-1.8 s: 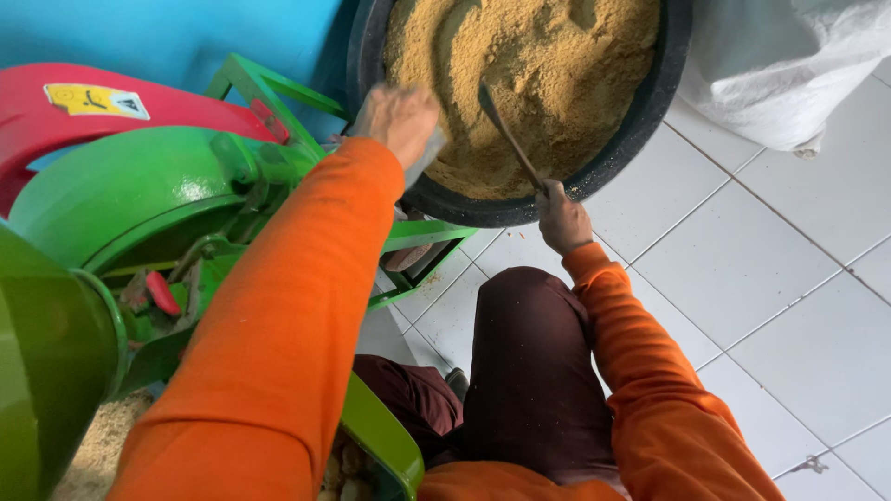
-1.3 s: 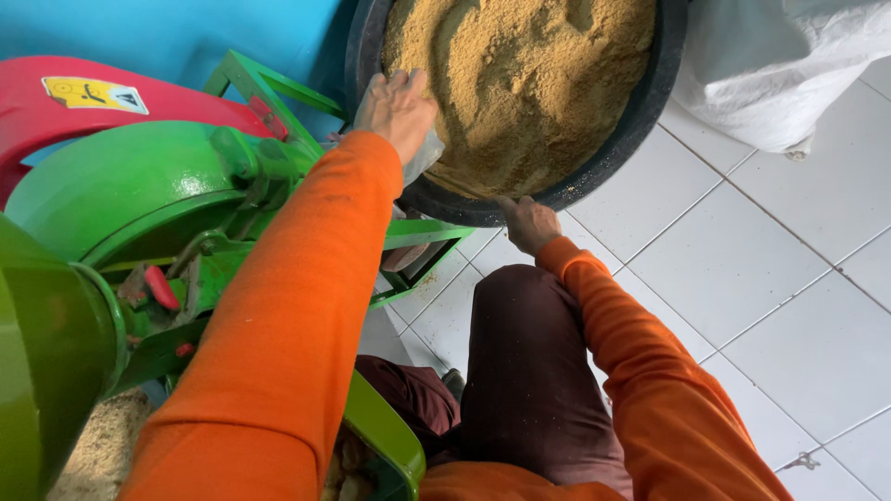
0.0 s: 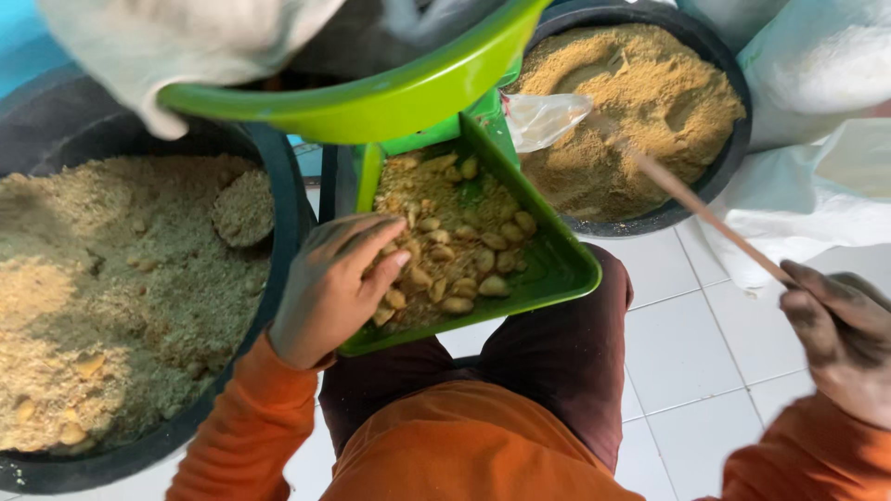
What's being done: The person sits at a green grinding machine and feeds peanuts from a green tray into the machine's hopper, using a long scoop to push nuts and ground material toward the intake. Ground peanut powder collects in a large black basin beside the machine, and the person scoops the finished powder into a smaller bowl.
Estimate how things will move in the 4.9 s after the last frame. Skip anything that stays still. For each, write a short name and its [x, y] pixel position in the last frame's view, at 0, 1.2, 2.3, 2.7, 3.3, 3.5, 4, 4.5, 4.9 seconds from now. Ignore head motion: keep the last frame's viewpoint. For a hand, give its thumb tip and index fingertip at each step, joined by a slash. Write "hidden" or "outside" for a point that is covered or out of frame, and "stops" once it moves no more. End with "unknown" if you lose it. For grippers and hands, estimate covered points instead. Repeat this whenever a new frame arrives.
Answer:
long wooden spatula: [703, 213] [463, 205] [452, 208] [456, 200] [477, 197] [478, 203] [514, 219] [471, 202] [472, 199]
left hand: [405, 255]/[401, 220] [431, 306]/[425, 270] [430, 304]/[422, 265] [430, 307]/[426, 264] [420, 283]/[417, 249] [418, 288]/[415, 254] [431, 296]/[428, 255] stops
right hand: [779, 290]/[784, 271] [499, 258]/[503, 241] [480, 254]/[482, 238] [497, 244]/[496, 226] [493, 234]/[496, 218] [518, 245]/[529, 232] [575, 260]/[615, 267] [507, 243]/[532, 243] [516, 236]/[538, 233]

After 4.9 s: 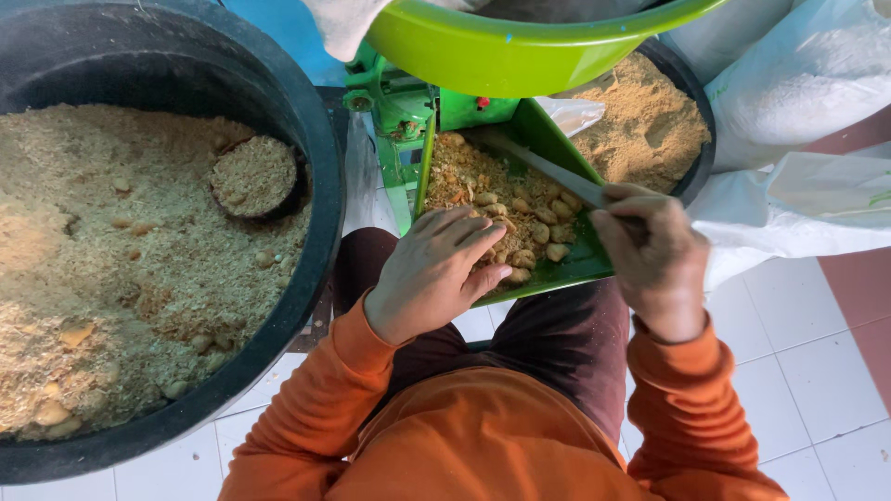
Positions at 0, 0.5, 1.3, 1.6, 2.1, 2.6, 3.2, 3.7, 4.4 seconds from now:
long wooden spatula: [560, 175] [586, 189] [544, 196] [550, 185] [656, 206] [685, 232] [554, 183] [547, 177] [565, 194]
right hand: [600, 214]/[627, 210] [640, 217]/[663, 219] [598, 245]/[624, 244] [594, 233]/[616, 231] [728, 275]/[753, 268] [762, 274]/[781, 260] [581, 234]/[593, 221] [569, 224]/[575, 209] [607, 259]/[612, 245]

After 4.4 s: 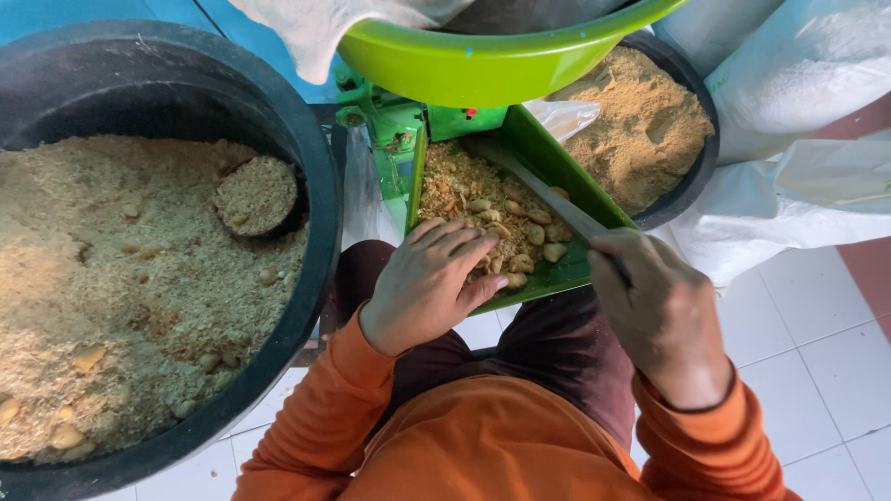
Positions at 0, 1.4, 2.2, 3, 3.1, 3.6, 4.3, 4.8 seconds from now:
long wooden spatula: [551, 198] [751, 271] [669, 236] [591, 211] [595, 208] [610, 211] [636, 224] [556, 190]
left hand: [503, 283]/[492, 241] [499, 196]/[512, 192] [489, 178]/[477, 182] [375, 232]/[360, 228] [364, 245]/[351, 241] [475, 174]/[482, 163] [472, 171]/[468, 177] [363, 263]/[355, 259]
right hand: [598, 261]/[602, 246] [767, 419]/[768, 403] [754, 292]/[774, 287] [643, 253]/[673, 253] [644, 247]/[674, 253] [672, 252]/[698, 255] [713, 278]/[738, 278] [590, 240]/[607, 228]

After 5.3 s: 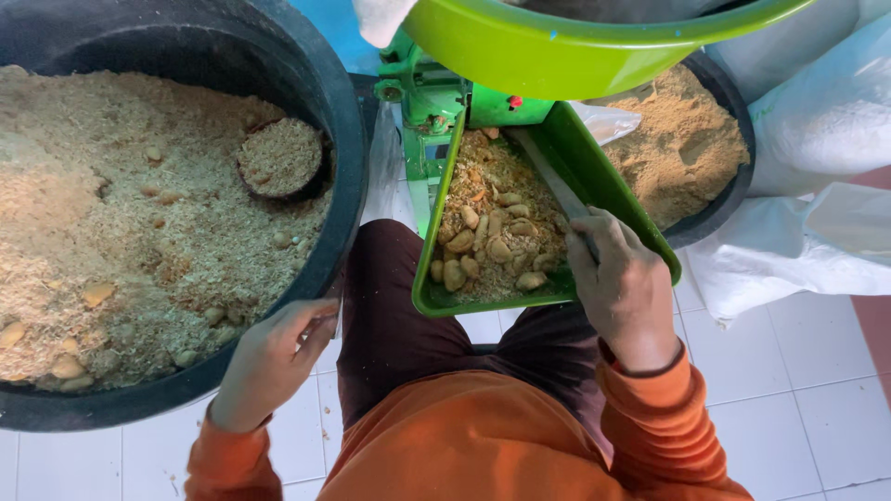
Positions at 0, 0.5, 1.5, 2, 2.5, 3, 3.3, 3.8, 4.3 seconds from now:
long wooden spatula: [555, 185] [593, 210] [652, 223] [676, 265] [612, 213] [632, 216] [675, 239] [654, 241] [621, 225]
left hand: [330, 328]/[329, 309] [441, 251]/[449, 233] [506, 286]/[508, 259] [506, 287]/[507, 260] [499, 248]/[502, 231] [477, 249]/[464, 210] [482, 233]/[484, 218] [515, 239]/[493, 222] [521, 218]/[487, 165]
right hand: [573, 235]/[583, 222] [650, 283]/[654, 267] [732, 309]/[736, 283] [770, 358]/[767, 328] [661, 280]/[682, 268] [673, 273]/[695, 262] [765, 304]/[795, 307] [724, 324]/[755, 323] [645, 277]/[671, 270]

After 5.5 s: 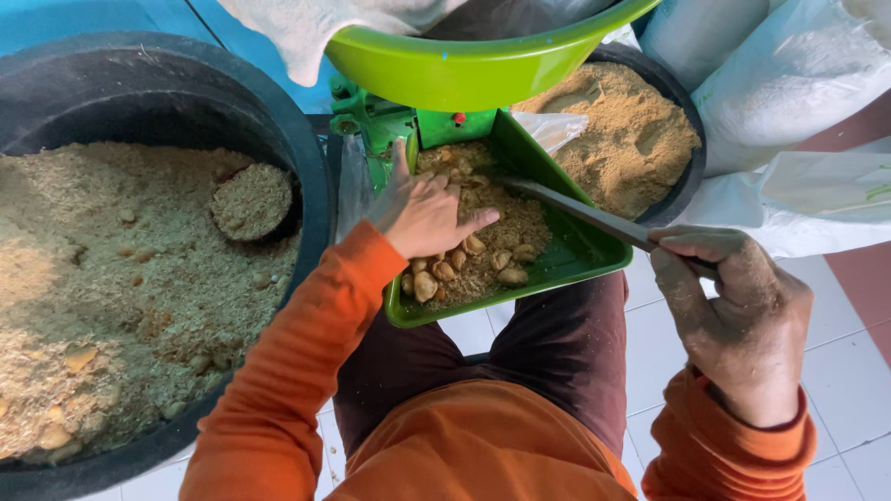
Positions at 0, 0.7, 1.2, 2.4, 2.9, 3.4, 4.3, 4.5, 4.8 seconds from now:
long wooden spatula: [592, 214] [517, 202] [548, 213] [650, 258] [516, 192] [565, 209] [519, 187] [513, 185] [534, 187]
left hand: [488, 216]/[434, 212] [488, 240]/[443, 201] [488, 255]/[445, 208] [503, 211]/[464, 197] [476, 240]/[452, 207] [490, 268]/[489, 238] [481, 273]/[468, 246] [481, 269]/[465, 241] [476, 265]/[461, 234]
right hand: [657, 260]/[677, 252] [544, 253]/[554, 243] [602, 263]/[613, 247] [744, 309]/[764, 298] [542, 242]/[549, 230] [624, 262]/[636, 239] [555, 243]/[564, 228] [538, 232]/[545, 213] [576, 236]/[578, 218]

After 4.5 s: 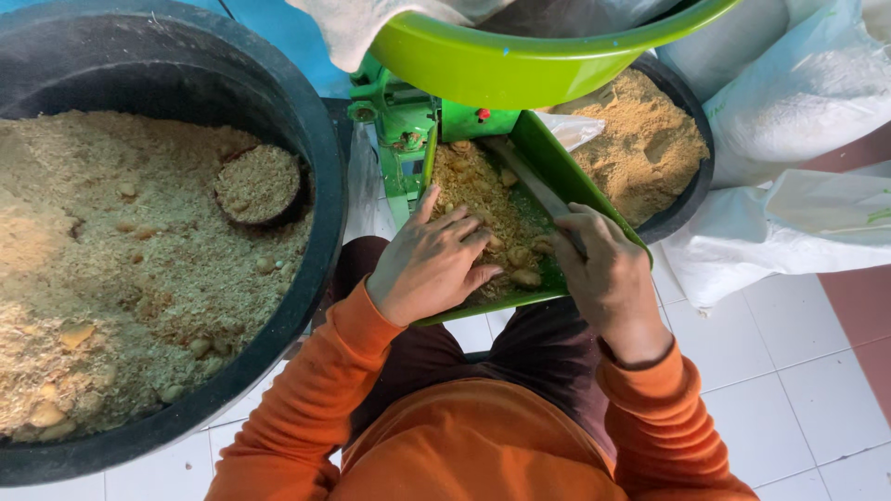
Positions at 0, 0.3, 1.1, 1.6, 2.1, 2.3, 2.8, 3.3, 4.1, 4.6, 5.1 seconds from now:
long wooden spatula: [537, 188] [560, 192] [556, 189] [579, 211] [532, 182] [562, 195] [567, 219] [560, 202] [532, 181] [705, 284] [588, 202]
right hand: [558, 238]/[568, 219] [600, 246]/[603, 227] [587, 228]/[592, 214] [639, 275]/[646, 257] [557, 222]/[556, 212] [614, 249]/[612, 227] [624, 287]/[622, 265] [600, 259]/[596, 242] [555, 224]/[553, 207] [745, 337]/[736, 306] [644, 258]/[639, 237]

